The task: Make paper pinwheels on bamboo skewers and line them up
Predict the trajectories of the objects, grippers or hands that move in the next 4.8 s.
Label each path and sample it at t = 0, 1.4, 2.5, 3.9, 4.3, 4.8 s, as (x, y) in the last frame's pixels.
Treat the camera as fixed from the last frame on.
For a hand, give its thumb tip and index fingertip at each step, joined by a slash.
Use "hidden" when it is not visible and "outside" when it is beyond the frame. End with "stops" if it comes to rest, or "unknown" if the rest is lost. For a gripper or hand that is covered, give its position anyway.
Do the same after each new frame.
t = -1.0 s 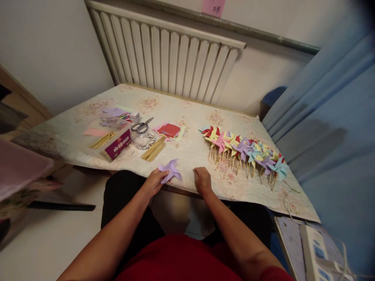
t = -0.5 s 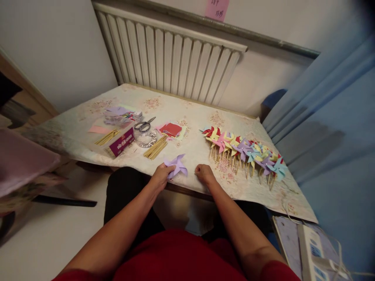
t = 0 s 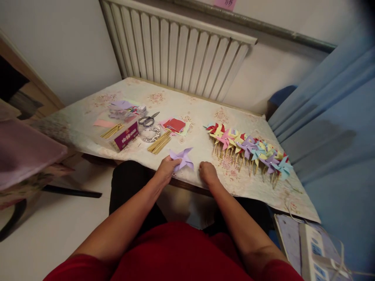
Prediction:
purple paper pinwheel: (183, 159) (189, 160) (191, 161) (191, 162) stops
left hand: (184, 160)/(182, 157) (194, 161)/(192, 158) (194, 162)/(193, 160) (190, 165)/(189, 167) stops
right hand: (202, 168)/(201, 169) (194, 162)/(193, 165) (195, 162)/(194, 166) (194, 165)/(196, 164) stops

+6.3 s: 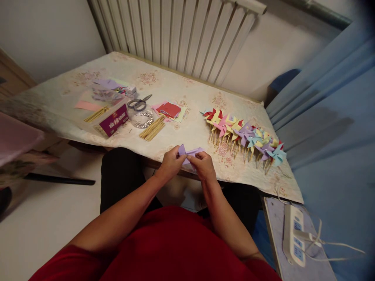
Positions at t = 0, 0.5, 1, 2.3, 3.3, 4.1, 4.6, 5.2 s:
purple paper pinwheel: (187, 153) (187, 153) (188, 152) (179, 150) (182, 146) (181, 145) (176, 136) (175, 127)
left hand: (185, 155)/(184, 157) (185, 156)/(184, 156) (188, 155)/(188, 154) (180, 150)/(179, 147) (179, 148)/(181, 145) (179, 147)/(180, 142) (175, 136)/(176, 136) (174, 129)/(174, 127)
right hand: (187, 155)/(191, 158) (187, 156)/(190, 157) (189, 155)/(192, 156) (192, 152)/(193, 154) (159, 139)/(155, 138) (159, 141)/(158, 142) unknown

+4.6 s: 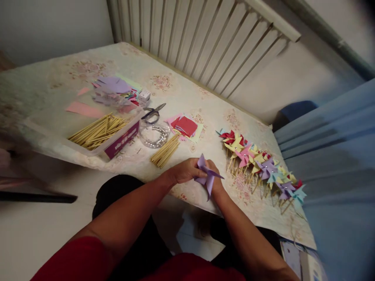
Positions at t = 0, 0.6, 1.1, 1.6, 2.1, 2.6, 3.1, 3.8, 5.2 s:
purple paper pinwheel: (209, 175) (204, 159) (204, 159) (203, 159) (202, 155) stops
bamboo skewer: hidden (221, 175) (220, 175) (218, 176) (204, 175) (211, 173) (220, 171) (223, 175) (225, 177)
left hand: (208, 177)/(206, 172) (203, 162)/(202, 159) (205, 162)/(204, 159) (204, 162)/(204, 158) (203, 159)/(203, 155) (201, 156)/(200, 150) (202, 158)/(202, 154) stops

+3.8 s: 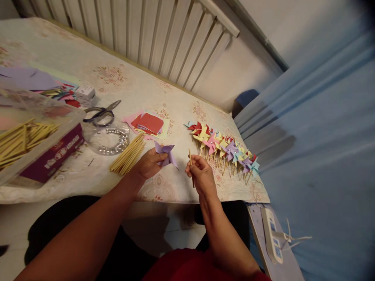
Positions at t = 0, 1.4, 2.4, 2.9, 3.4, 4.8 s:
purple paper pinwheel: (166, 152) (167, 152) (171, 160) (171, 165) stops
bamboo skewer: (192, 168) (194, 169) (182, 174) (179, 173) stops
left hand: (169, 156)/(170, 152) (170, 156)/(169, 152) (175, 161)/(171, 161) stops
right hand: (189, 164)/(190, 157) (193, 160)/(192, 163) (181, 165)/(178, 162) (177, 167)/(177, 166) stops

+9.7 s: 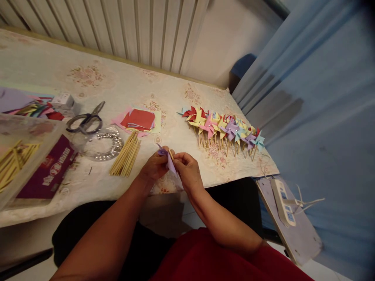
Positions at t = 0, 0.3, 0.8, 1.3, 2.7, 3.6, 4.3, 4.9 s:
purple paper pinwheel: (169, 160) (169, 160) (169, 160) (169, 160) (169, 160) (169, 159) (166, 150) (173, 143)
left hand: (171, 157)/(166, 157) (171, 157)/(166, 157) (171, 157)/(166, 157) (171, 157)/(166, 157) (172, 157)/(167, 155) (172, 156)/(167, 154) (167, 149)/(163, 145) (167, 150)/(164, 152)
right hand: (173, 160)/(172, 159) (172, 159)/(172, 159) (171, 159)/(173, 159) (172, 159)/(173, 159) (170, 158)/(173, 159) (171, 160)/(172, 160) (177, 168)/(176, 168) (180, 163)/(180, 163)

